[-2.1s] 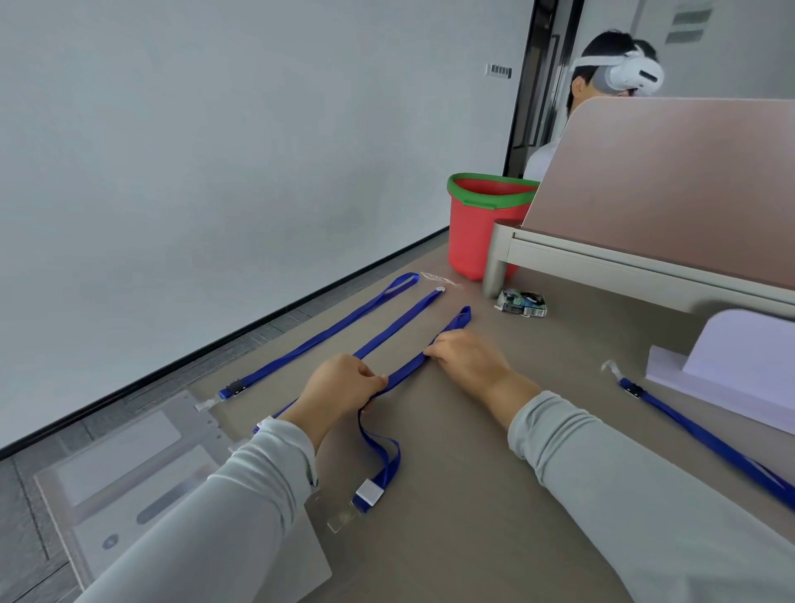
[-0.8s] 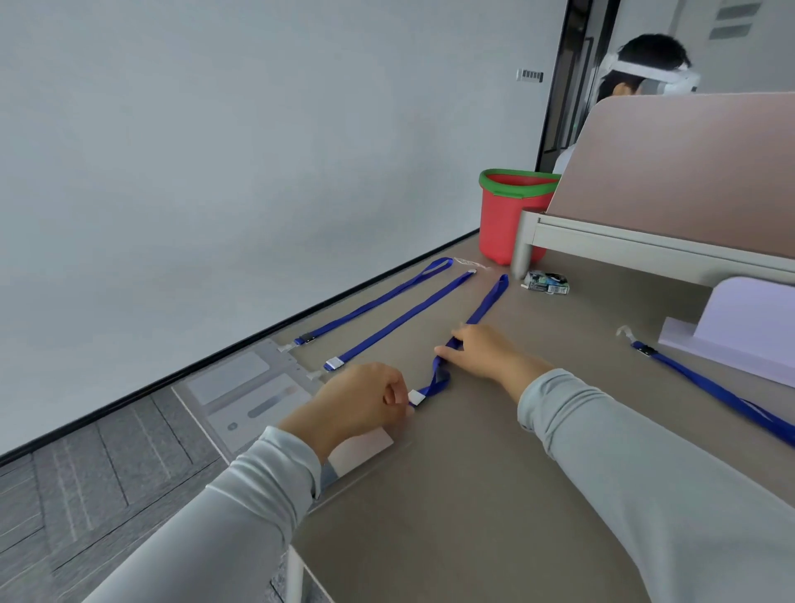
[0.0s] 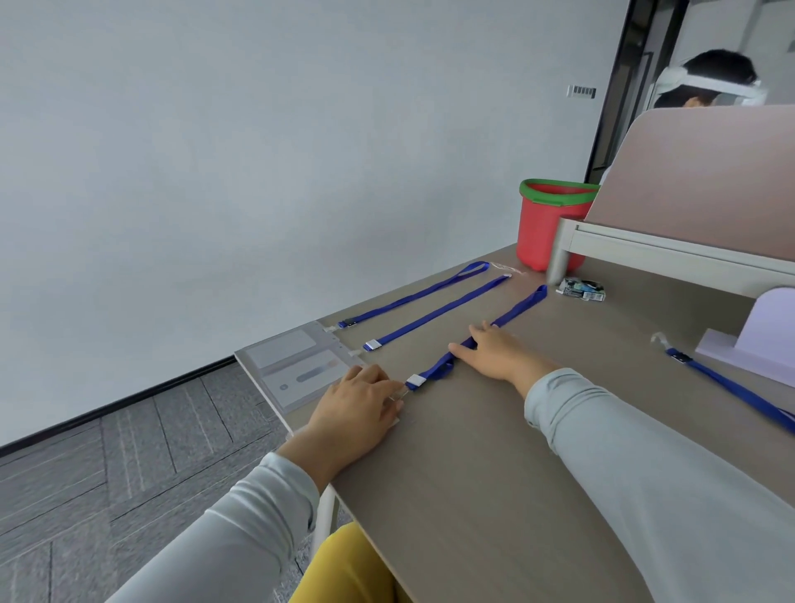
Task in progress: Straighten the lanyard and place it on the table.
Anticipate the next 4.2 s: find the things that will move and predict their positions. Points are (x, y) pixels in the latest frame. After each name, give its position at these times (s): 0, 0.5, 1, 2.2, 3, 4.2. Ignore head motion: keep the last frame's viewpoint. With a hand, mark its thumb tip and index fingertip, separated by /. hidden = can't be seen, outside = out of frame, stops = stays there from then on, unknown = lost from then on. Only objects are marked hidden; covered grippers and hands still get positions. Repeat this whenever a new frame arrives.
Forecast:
left hand: (403, 395)/(409, 374) (401, 391)/(422, 376) (396, 391)/(420, 375) (392, 391)/(416, 375) (393, 390)/(411, 370) (384, 404)/(394, 378)
right hand: (452, 345)/(472, 329) (467, 347)/(449, 349) (483, 346)/(462, 342) (494, 345)/(480, 347) (483, 346)/(487, 353) (428, 353)/(472, 324)

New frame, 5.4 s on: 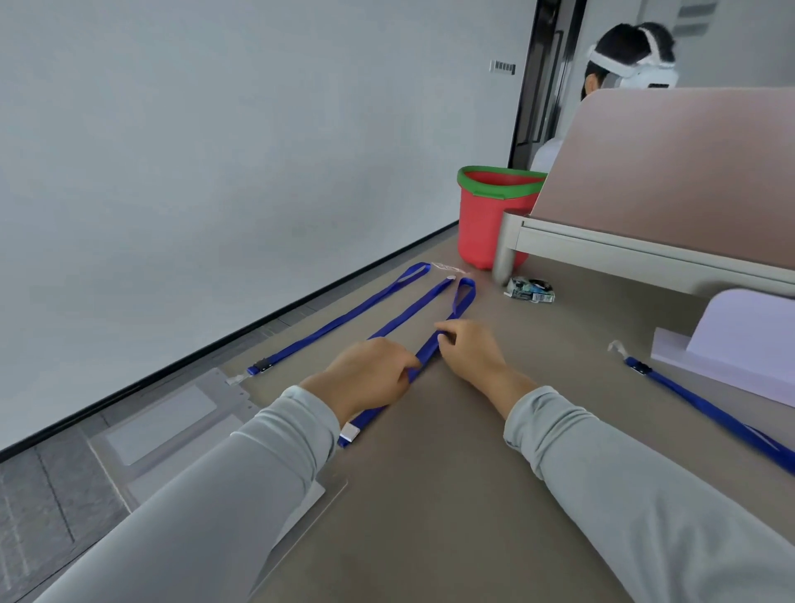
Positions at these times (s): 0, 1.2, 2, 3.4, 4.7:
left hand: (408, 366)/(422, 362) (416, 362)/(435, 353) (411, 350)/(431, 352) (662, 456)/(649, 445) outside
right hand: (444, 334)/(437, 326) (450, 320)/(445, 312) (454, 311)/(465, 302) outside/(793, 458) outside

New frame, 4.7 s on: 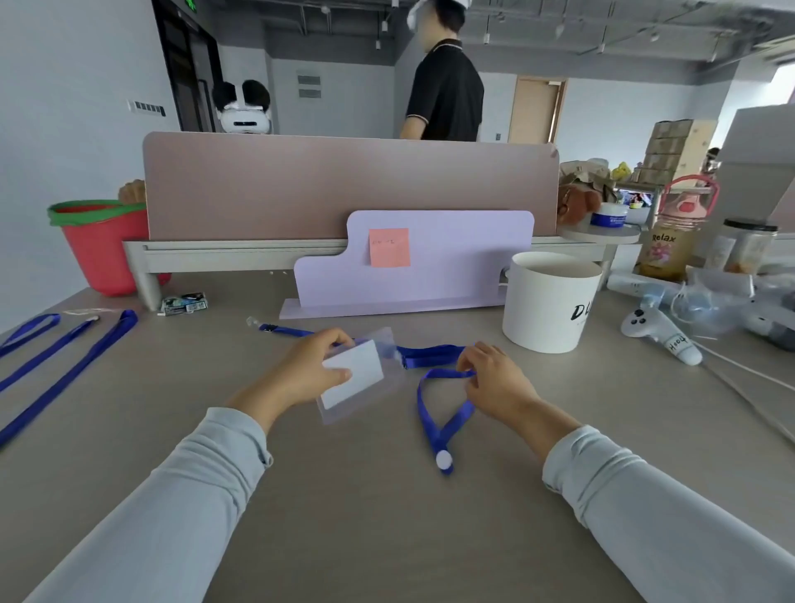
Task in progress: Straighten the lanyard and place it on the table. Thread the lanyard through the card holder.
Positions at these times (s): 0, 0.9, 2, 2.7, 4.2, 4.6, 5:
blue lanyard with round white button: (441, 410) (447, 431) (459, 470) (467, 485) (465, 494) (465, 492) (464, 487)
clear card holder with white card: (356, 373) (358, 346) (362, 411) (335, 399) (366, 361) (363, 364) (357, 366)
left hand: (351, 370)/(353, 355) (344, 325)/(332, 298) (399, 418)/(381, 395) (380, 408)/(374, 398) (379, 381)/(383, 388) (373, 377)/(377, 380) (380, 378)/(367, 367)
right hand: (473, 373)/(460, 368) (416, 372)/(408, 368) (409, 400)/(406, 392) (398, 407)/(392, 406) (388, 387)/(375, 382) (390, 386)/(377, 382) (405, 381)/(401, 391)

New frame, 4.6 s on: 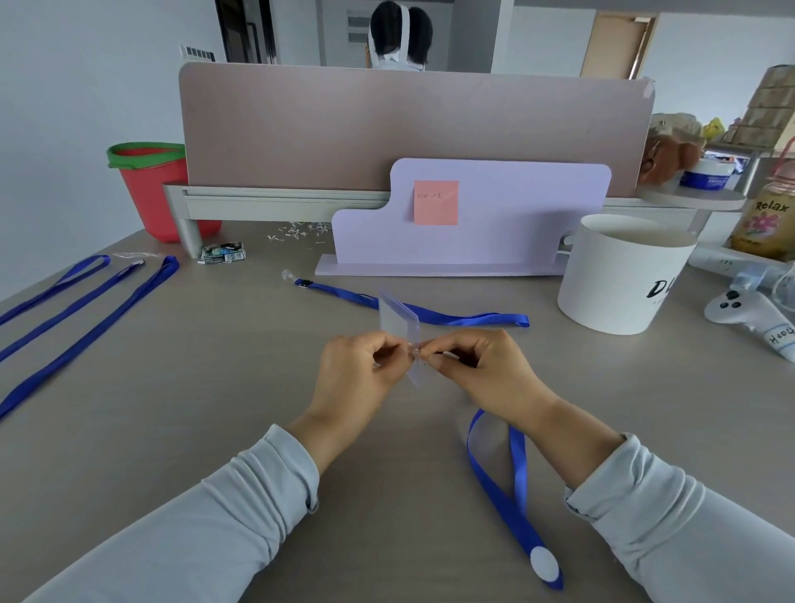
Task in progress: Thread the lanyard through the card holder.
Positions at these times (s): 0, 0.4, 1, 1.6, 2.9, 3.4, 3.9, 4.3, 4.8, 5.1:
blue lanyard with black and white buckle: (422, 315) (422, 315) (422, 315) (422, 315) (401, 305) (413, 316) (415, 320) (481, 329) (505, 334) (505, 335)
blue lanyard with round white button: (507, 485) (507, 481) (517, 459) (598, 421) hidden (632, 412) stops
clear card holder with white card: (399, 329) (392, 332) (388, 345) (454, 343) (203, 310) (205, 314) (209, 317) (293, 342) (324, 358) (326, 358)
left hand: (409, 345)/(414, 348) (417, 347)/(404, 334) (424, 345)/(396, 321) (483, 339)/(467, 318) (206, 289)/(214, 287) (220, 295)/(217, 288) (227, 299)/(224, 291) (335, 344)/(327, 304) (358, 384)/(355, 310) (353, 387)/(355, 311)
right hand: (427, 357)/(413, 351) (446, 353)/(440, 364) (506, 307)/(497, 312) (610, 304)/(591, 307) (293, 300)/(296, 280) (296, 310)/(326, 317) (291, 328)/(286, 325) (377, 340)/(360, 330) (385, 362)/(382, 360) (383, 359)/(378, 357)

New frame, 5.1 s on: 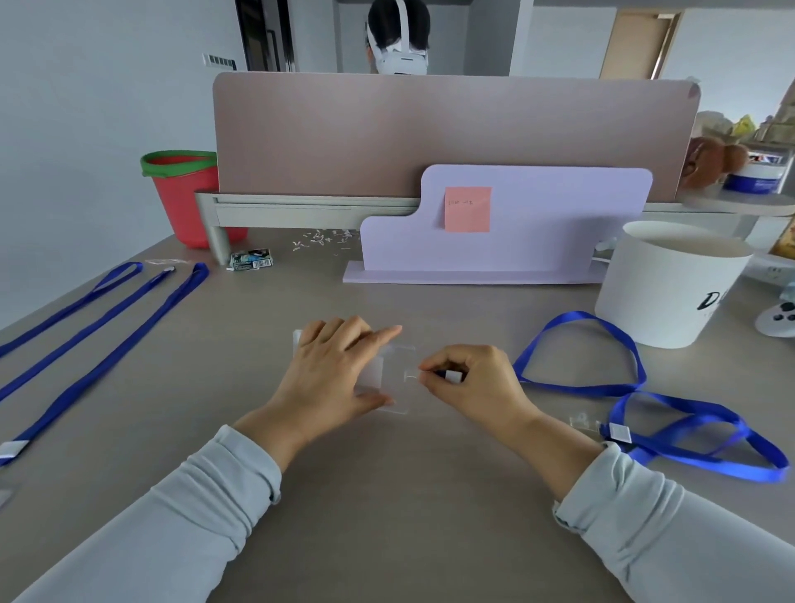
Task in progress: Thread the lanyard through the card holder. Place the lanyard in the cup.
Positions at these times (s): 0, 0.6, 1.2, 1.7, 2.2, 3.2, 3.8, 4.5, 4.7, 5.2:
clear card holder with white card: (363, 370) (359, 375) (354, 376) (348, 378) (342, 377) stops
left hand: (390, 401)/(394, 323) (397, 373)/(387, 342) (403, 379)/(368, 367) (398, 386)/(388, 386) (397, 382)/(394, 388) (399, 380)/(393, 392) (399, 377)/(390, 391) (398, 381)/(391, 392) (399, 373)/(396, 383) (405, 374)/(397, 387)
right hand: (421, 372)/(416, 370) (420, 374)/(412, 369) (407, 386)/(408, 366) (410, 387)/(415, 371) (412, 383)/(402, 378) (413, 386)/(406, 388) (418, 381)/(412, 388) (412, 385)/(407, 390) (416, 375)/(409, 380) (433, 372)/(431, 371)

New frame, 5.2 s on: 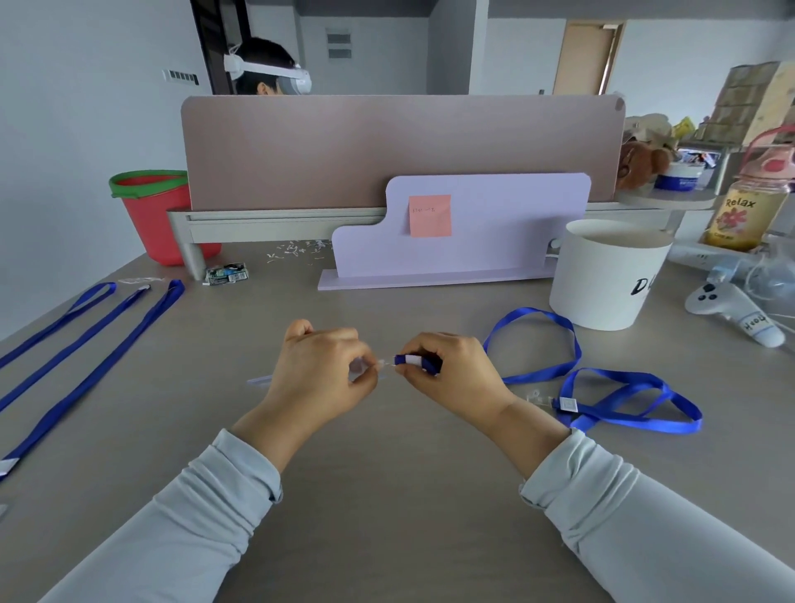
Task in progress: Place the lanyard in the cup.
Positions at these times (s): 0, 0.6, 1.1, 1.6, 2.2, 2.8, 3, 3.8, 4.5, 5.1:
blue lanyard with black and white buckle: (528, 348) (528, 363) (540, 351) (544, 346) (564, 332) (554, 330) (555, 330) (462, 352) (335, 366) (290, 391)
blue lanyard with round white button: (627, 400) (583, 418) (591, 403) (660, 385) (631, 208) (607, 237) hidden hidden hidden hidden
clear card holder with white card: (317, 375) hidden hidden hidden (496, 330) (487, 322) (486, 324) (256, 419) outside outside
left hand: (376, 367)/(370, 380) (450, 334)/(442, 342) (490, 318)/(481, 322) (500, 302)/(491, 305) (519, 265)/(508, 265) (511, 262)/(505, 262) (518, 262)/(507, 259) (295, 356)/(291, 355) (91, 513)/(93, 497) (121, 445)/(146, 444)
right hand: (402, 364)/(401, 363) (573, 390)/(576, 358) (586, 396)/(601, 392) (649, 347)/(652, 333) (649, 167)/(650, 159) (614, 207)/(613, 212) (597, 214)/(597, 230) (333, 367)/(337, 363) (144, 431)/(172, 442) (157, 408)/(179, 404)

